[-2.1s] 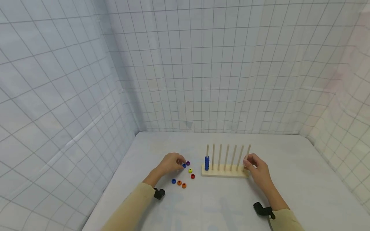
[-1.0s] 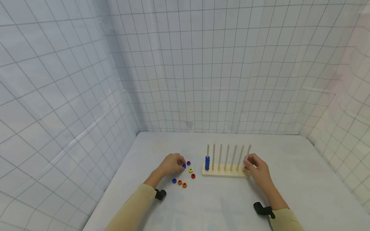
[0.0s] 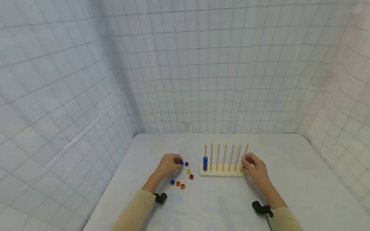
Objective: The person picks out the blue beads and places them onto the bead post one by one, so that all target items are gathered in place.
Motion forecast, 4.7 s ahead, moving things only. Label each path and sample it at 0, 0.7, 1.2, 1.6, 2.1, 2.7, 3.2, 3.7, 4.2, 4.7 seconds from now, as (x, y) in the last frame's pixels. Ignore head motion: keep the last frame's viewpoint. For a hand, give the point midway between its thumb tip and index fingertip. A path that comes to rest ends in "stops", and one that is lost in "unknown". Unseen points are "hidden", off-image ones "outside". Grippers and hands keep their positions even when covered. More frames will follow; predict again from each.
blue bead: (182, 163) (183, 161) (184, 160) (185, 158) (187, 156) (191, 153) (193, 151) (196, 149) (201, 147) (204, 145)
left hand: (177, 164) (179, 162) (180, 160) (180, 159) (183, 156) (186, 154) (188, 151) (191, 149) (196, 147) (199, 146)

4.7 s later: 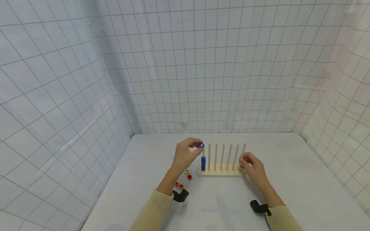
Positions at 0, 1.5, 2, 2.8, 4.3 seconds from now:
blue bead: (202, 145) (204, 145) (204, 145) (204, 149) (204, 154)
left hand: (197, 145) (199, 145) (199, 145) (200, 149) (199, 153)

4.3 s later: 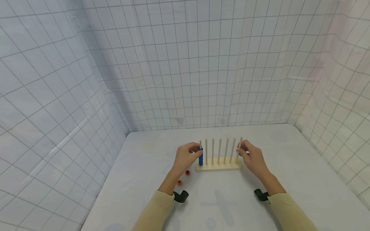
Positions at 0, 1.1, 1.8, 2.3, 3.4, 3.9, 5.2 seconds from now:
left hand: (196, 149) (196, 151) (188, 154) (181, 159) (166, 175) (165, 180) (166, 174)

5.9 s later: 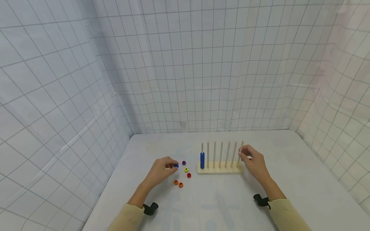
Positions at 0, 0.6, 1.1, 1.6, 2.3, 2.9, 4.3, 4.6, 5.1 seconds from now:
blue bead: (176, 166) (182, 159) (187, 153) (191, 149) (198, 145) (201, 143) (203, 145) stops
left hand: (172, 167) (177, 160) (183, 153) (188, 150) (194, 145) (198, 143) (199, 145) stops

